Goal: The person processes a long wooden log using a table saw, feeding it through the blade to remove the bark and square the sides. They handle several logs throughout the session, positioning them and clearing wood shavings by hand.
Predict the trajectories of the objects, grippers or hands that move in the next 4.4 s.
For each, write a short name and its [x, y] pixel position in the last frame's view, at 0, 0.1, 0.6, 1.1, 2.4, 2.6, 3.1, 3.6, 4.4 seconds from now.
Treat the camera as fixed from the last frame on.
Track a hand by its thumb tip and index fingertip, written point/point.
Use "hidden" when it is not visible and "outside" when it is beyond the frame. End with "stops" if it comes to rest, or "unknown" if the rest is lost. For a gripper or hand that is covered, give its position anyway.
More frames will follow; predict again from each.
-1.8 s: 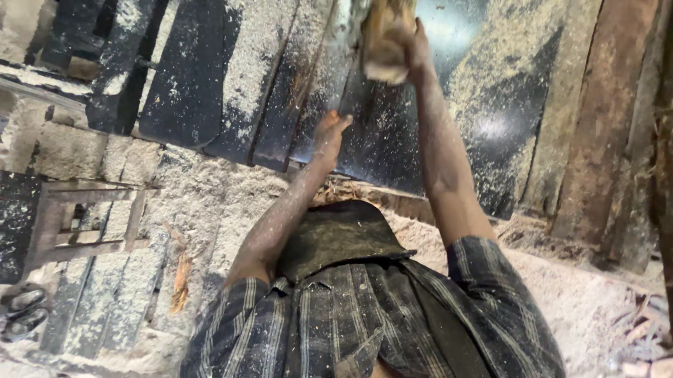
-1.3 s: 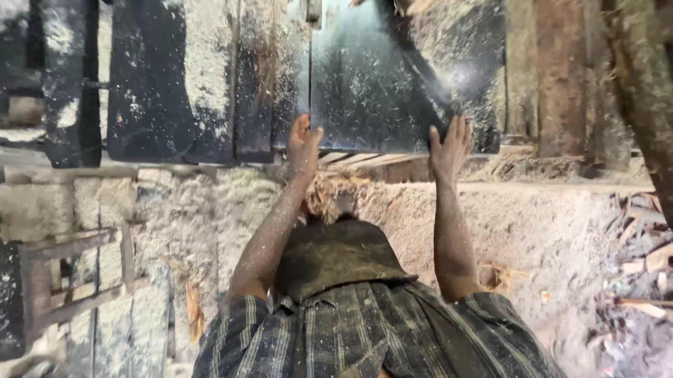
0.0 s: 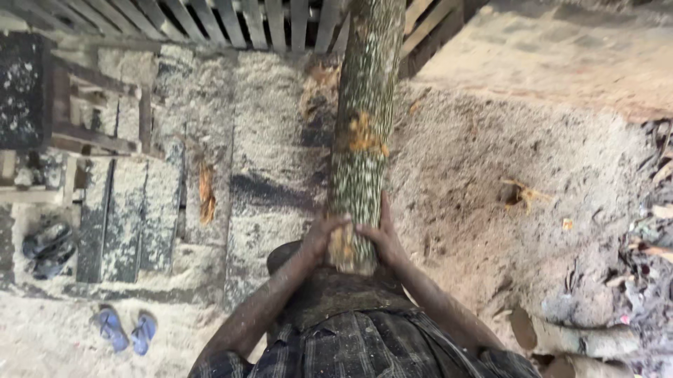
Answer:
speckled bark log with orange scars: [365, 131] [357, 149] [345, 164] [346, 159] [370, 69] [381, 44] outside outside hidden
left hand: [344, 221]/[346, 211] [341, 242]/[344, 236] [331, 258]/[333, 240] [335, 250]/[333, 232] [354, 166]/[353, 158] [365, 147]/[364, 140] [361, 137]/[353, 100] [373, 50]/[358, 44] [395, 24]/[380, 14]
right hand: [354, 225]/[386, 188] [350, 250]/[384, 212] [335, 268]/[374, 225] [336, 264]/[375, 217] [356, 179]/[397, 138] [367, 159]/[403, 119] [400, 143]/[407, 95] [418, 52]/[426, 27] outside

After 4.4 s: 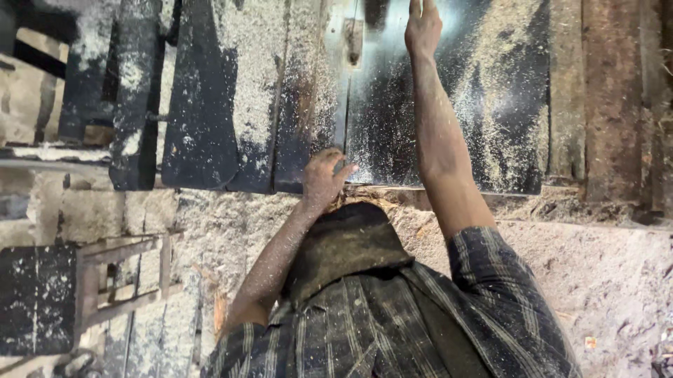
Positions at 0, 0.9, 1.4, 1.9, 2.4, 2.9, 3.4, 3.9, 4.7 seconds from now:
speckled bark log with orange scars: hidden [411, 124] [332, 273] [305, 337] [305, 328] [316, 251] [315, 275] [319, 189] [331, 127]
left hand: [356, 166]/[345, 156] [381, 215]/[365, 200] [302, 347]/[309, 321] outside outside outside outside/[287, 333] [296, 296]/[299, 270] [287, 198]/[285, 191]
right hand: outside/[418, 5] [447, 152]/[447, 143] [320, 308]/[360, 271] outside/[343, 356] outside/[342, 353] outside/[333, 338] [315, 369]/[341, 298] [336, 295]/[347, 235] [418, 210]/[427, 200]

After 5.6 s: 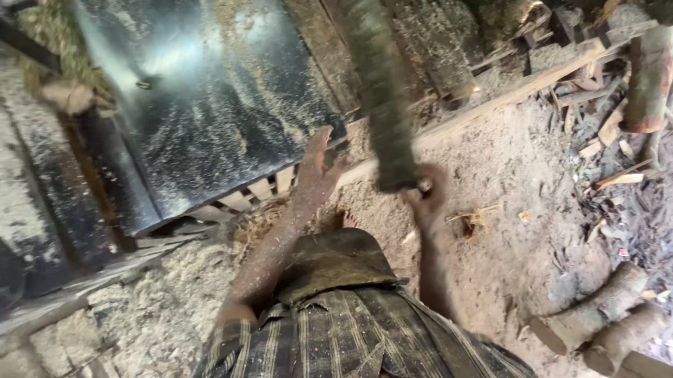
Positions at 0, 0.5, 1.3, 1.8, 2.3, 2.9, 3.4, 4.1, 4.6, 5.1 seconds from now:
slender dark bark log: [379, 84] [297, 86] [290, 221] [269, 303] [264, 329] [283, 323] [286, 324] [232, 257] [201, 194] [158, 135]
left hand: [345, 161]/[328, 136] [322, 168]/[274, 127] [322, 312]/[321, 297] outside outside outside outside [294, 348]/[298, 327] [270, 283]/[275, 266] [244, 237]/[232, 215]
right hand: [403, 193]/[427, 175] [315, 134]/[294, 135] [299, 293]/[320, 250] outside/[323, 337] outside/[328, 370] outside/[346, 365] outside/[347, 357] [296, 365]/[293, 293] [263, 305]/[263, 233] [231, 234]/[229, 160]

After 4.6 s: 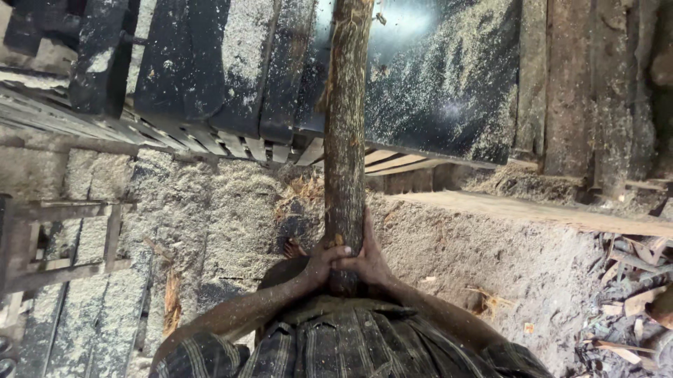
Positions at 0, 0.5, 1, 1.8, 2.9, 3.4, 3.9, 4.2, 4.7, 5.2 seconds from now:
slender dark bark log: [346, 142] [369, 77] [364, 52] [379, 169] [294, 292] [287, 292] [303, 288] [302, 265] [311, 209] [335, 147]
left hand: [344, 250]/[350, 239] [372, 199]/[360, 174] [370, 149]/[357, 127] [381, 244]/[380, 235] outside outside outside outside/[283, 368] [297, 340]/[293, 304] [324, 271]/[311, 242]
right hand: [336, 264]/[373, 206] [361, 189]/[397, 133] [358, 117]/[392, 62] [375, 256]/[400, 203] outside/[317, 333] outside/[310, 334] outside/[325, 330] [275, 361]/[324, 309] [289, 293]/[334, 250] [315, 226]/[355, 190]

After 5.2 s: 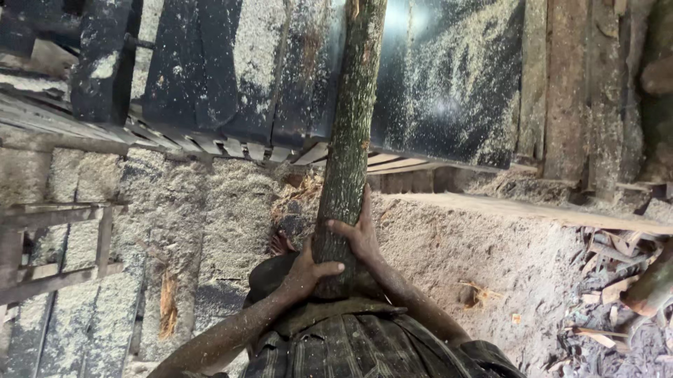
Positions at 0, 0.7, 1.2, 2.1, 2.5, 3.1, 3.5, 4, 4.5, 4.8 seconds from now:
slender dark bark log: [351, 142] [370, 80] [386, 44] [391, 59] [393, 65] [321, 224] [306, 268] [303, 244] [299, 199] [306, 174]
thin dark wooden strip: hidden hidden hidden [283, 108] [279, 46] hidden hidden hidden hidden hidden
left hand: [341, 269]/[326, 239] [360, 174]/[338, 137] [353, 48]/[328, 27] [268, 230]/[270, 221] [211, 97]/[217, 107] [310, 340]/[296, 300] outside outside/[267, 355] [283, 334]/[267, 294] [282, 291]/[269, 256]
right hand: [332, 224]/[371, 186] [355, 126]/[392, 93] [391, 78]/[382, 79] [355, 167]/[346, 164] [404, 126]/[431, 115] [304, 269]/[337, 230] [280, 371]/[326, 313] [278, 312]/[323, 270] [274, 251]/[318, 216] [283, 210]/[318, 182]

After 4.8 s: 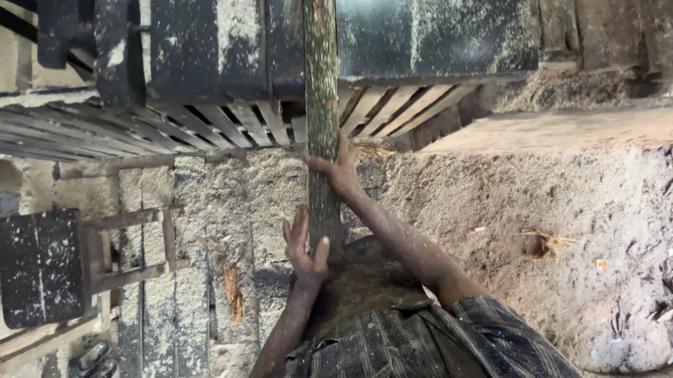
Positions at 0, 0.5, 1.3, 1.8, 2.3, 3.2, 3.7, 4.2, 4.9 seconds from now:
knotty greenish log: hidden hidden hidden hidden outside [483, 85] [444, 143] [424, 175] [348, 175]
clump of wood shavings: [366, 152] [366, 152] [259, 179] [186, 248] stops
right hand: [309, 161]/[340, 130] [402, 137]/[435, 122] [449, 93]/[485, 85] [494, 112]/[536, 94] outside [440, 177]/[482, 142] [418, 255]/[456, 208] [429, 291]/[450, 233] [373, 312]/[392, 243]

